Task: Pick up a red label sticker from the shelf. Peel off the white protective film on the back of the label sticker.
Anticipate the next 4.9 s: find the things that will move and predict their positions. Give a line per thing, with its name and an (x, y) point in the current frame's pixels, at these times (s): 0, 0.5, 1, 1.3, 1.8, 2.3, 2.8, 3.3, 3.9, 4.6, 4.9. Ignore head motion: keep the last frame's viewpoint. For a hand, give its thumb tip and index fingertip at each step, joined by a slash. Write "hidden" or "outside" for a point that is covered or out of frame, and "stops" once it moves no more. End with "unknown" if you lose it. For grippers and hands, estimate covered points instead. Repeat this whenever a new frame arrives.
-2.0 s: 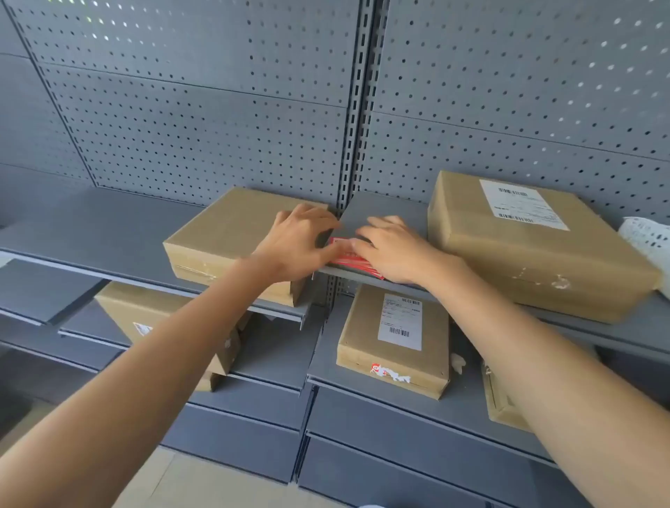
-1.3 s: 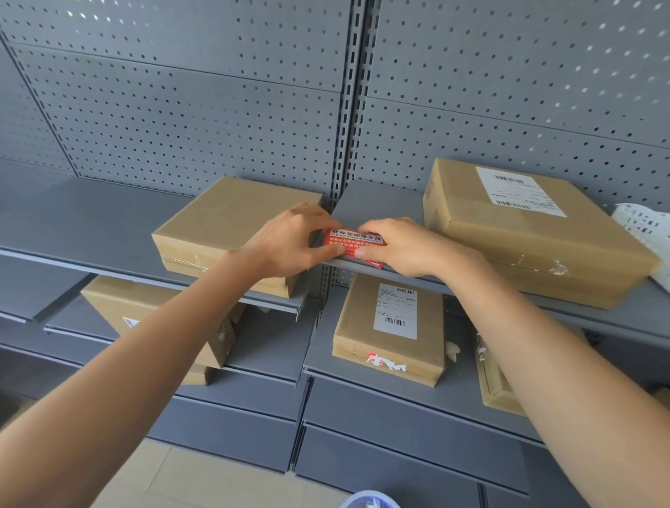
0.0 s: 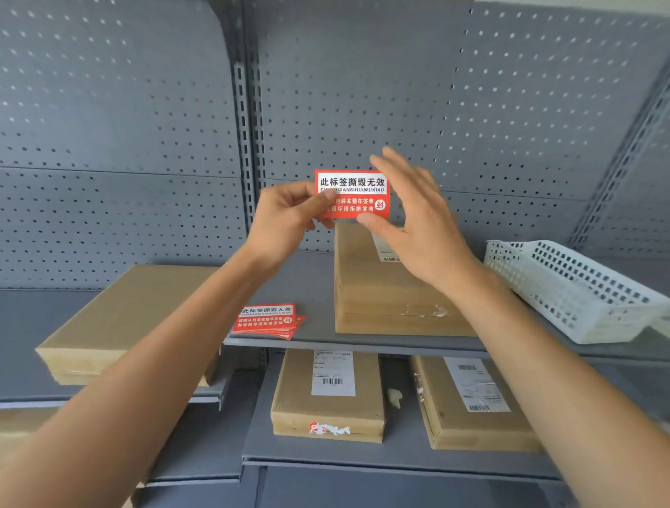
red and white label sticker: (353, 195) (418, 173) (428, 174) (433, 176) (458, 178) (457, 183) (449, 207) (442, 211) (434, 195) (393, 173) (385, 170)
white backing film with red edge: hidden hidden hidden hidden hidden hidden hidden hidden (456, 188) (466, 190) (532, 201)
left hand: (331, 194)/(335, 209) (397, 176)/(393, 193) (405, 178)/(408, 191) (420, 172)/(401, 137) (452, 188)/(455, 186) (452, 191)/(457, 189) (445, 197)/(453, 202) (439, 197)/(447, 203) (418, 192)/(424, 207) (354, 167)/(368, 173) (362, 169)/(375, 176)
right hand: (363, 215)/(377, 159) (465, 202)/(452, 208) (472, 197)/(463, 202) (475, 190)/(463, 197) (464, 192)/(448, 195) (462, 197)/(448, 200) (462, 198)/(450, 205) (455, 203)/(445, 208) (454, 208)/(449, 213) (500, 214)/(490, 217) (558, 218)/(545, 216)

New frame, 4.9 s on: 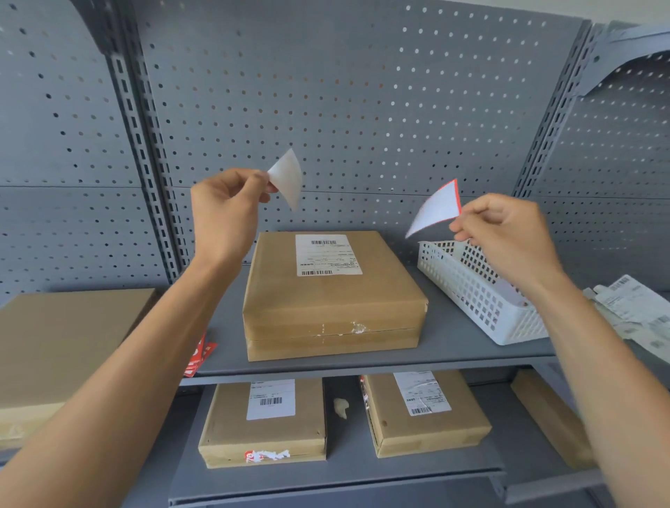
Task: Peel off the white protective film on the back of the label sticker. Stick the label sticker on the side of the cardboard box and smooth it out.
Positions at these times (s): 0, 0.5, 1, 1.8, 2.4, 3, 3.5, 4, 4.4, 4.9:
red and white label sticker: (287, 177) (392, 205) (451, 231) (430, 212) (342, 206) (340, 230) (342, 242) (345, 246) (343, 288) (340, 354)
white backing film with red edge: (435, 208) (515, 254) (517, 286) (525, 292) (531, 297) stops
left hand: (259, 177)/(273, 185) (361, 196)/(378, 205) (423, 220)/(439, 230) (408, 207)/(413, 220) (317, 202)/(307, 192) (301, 223)/(291, 230) (295, 235)/(300, 250) (302, 242)/(307, 258) (300, 277)/(306, 290) (299, 348)/(305, 358)
right hand: (467, 222)/(455, 221) (533, 259)/(520, 264) (536, 285)/(525, 292) (439, 213)/(427, 229) (366, 208)/(353, 222) (371, 238)/(353, 252) (374, 244)/(356, 253) (378, 245)/(376, 249) (383, 292)/(377, 295) (372, 354)/(369, 360)

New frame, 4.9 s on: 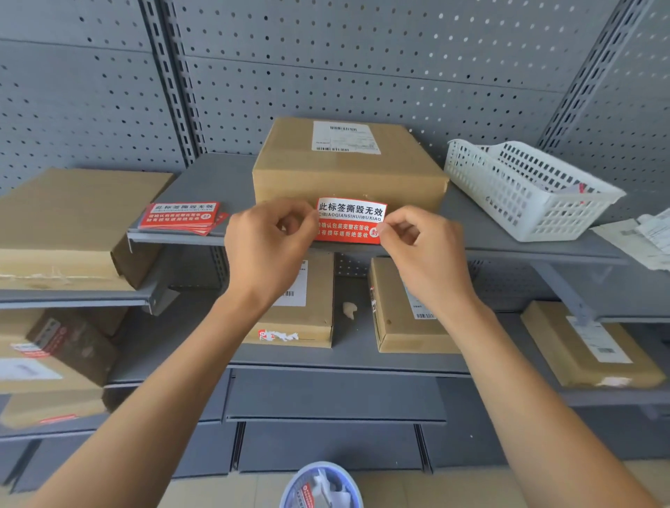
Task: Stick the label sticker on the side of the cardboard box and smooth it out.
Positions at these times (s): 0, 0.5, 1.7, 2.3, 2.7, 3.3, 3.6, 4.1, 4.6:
red and white label sticker: (350, 221) (351, 213) (347, 206) (345, 203) (344, 202) (367, 141) (387, 118) (389, 119) (390, 122)
large cardboard box with shipping label: (349, 176) (349, 176) (349, 176) (349, 176) (349, 176) (366, 134) (383, 113) (388, 116) (389, 120)
left hand: (308, 209)/(314, 221) (314, 202)/(319, 214) (314, 188)/(315, 202) (315, 188)/(311, 202) (300, 188)/(275, 162) (346, 103)/(315, 81) (379, 74)/(327, 54) (373, 70)/(332, 57) (338, 68)/(327, 47)
right hand: (383, 226)/(379, 232) (386, 214)/(381, 222) (378, 205)/(379, 219) (377, 203)/(379, 220) (387, 191)/(418, 168) (400, 96)/(420, 94) (401, 77)/(443, 74) (411, 79)/(442, 79) (455, 76)/(445, 71)

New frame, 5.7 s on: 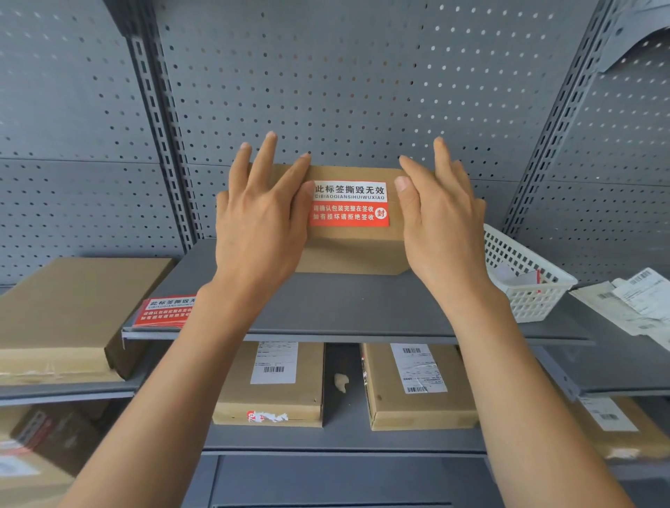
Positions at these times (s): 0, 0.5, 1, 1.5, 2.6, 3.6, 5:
red and white label sticker: (350, 204) (350, 205) (349, 198) (349, 225) (341, 230) (336, 218) (331, 225)
large cardboard box with shipping label: (350, 218) (350, 217) (347, 214) (347, 223) (341, 226) (336, 221) (331, 226)
left hand: (305, 183)/(300, 157) (343, 212)/(301, 162) (294, 194)/(288, 166) (345, 202)/(293, 175) (309, 194)/(290, 188) (288, 195)/(284, 165) (283, 194)/(274, 173)
right hand: (404, 177)/(409, 158) (354, 210)/(398, 161) (403, 194)/(417, 164) (353, 194)/(394, 176) (365, 193)/(382, 194) (398, 197)/(393, 175) (370, 199)/(385, 178)

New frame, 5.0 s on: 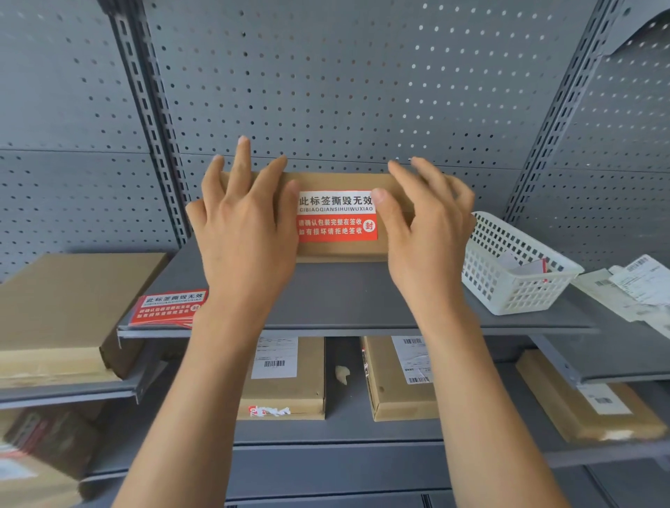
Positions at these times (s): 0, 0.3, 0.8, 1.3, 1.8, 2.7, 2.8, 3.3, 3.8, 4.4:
red and white label sticker: (337, 216) (334, 217) (335, 225) (332, 202) (330, 202) (326, 226) (325, 237) (319, 281) (314, 296) (317, 302)
large cardboard box with shipping label: (336, 217) (334, 217) (334, 222) (332, 211) (331, 209) (326, 224) (326, 232) (319, 257) (314, 260) (314, 261)
left hand: (287, 183)/(275, 161) (283, 180)/(274, 163) (284, 185)/(279, 175) (319, 195)/(276, 145) (283, 203)/(273, 176) (289, 239)/(275, 198) (288, 251)/(274, 207) (275, 293)/(276, 257) (268, 303)/(273, 274) (267, 303)/(276, 280)
right hand: (378, 187)/(392, 166) (393, 182)/(397, 166) (381, 184)/(381, 177) (341, 200)/(386, 154) (384, 205)/(394, 163) (377, 238)/(392, 181) (374, 247)/(394, 186) (376, 288)/(378, 239) (377, 300)/(374, 258) (385, 299)/(374, 266)

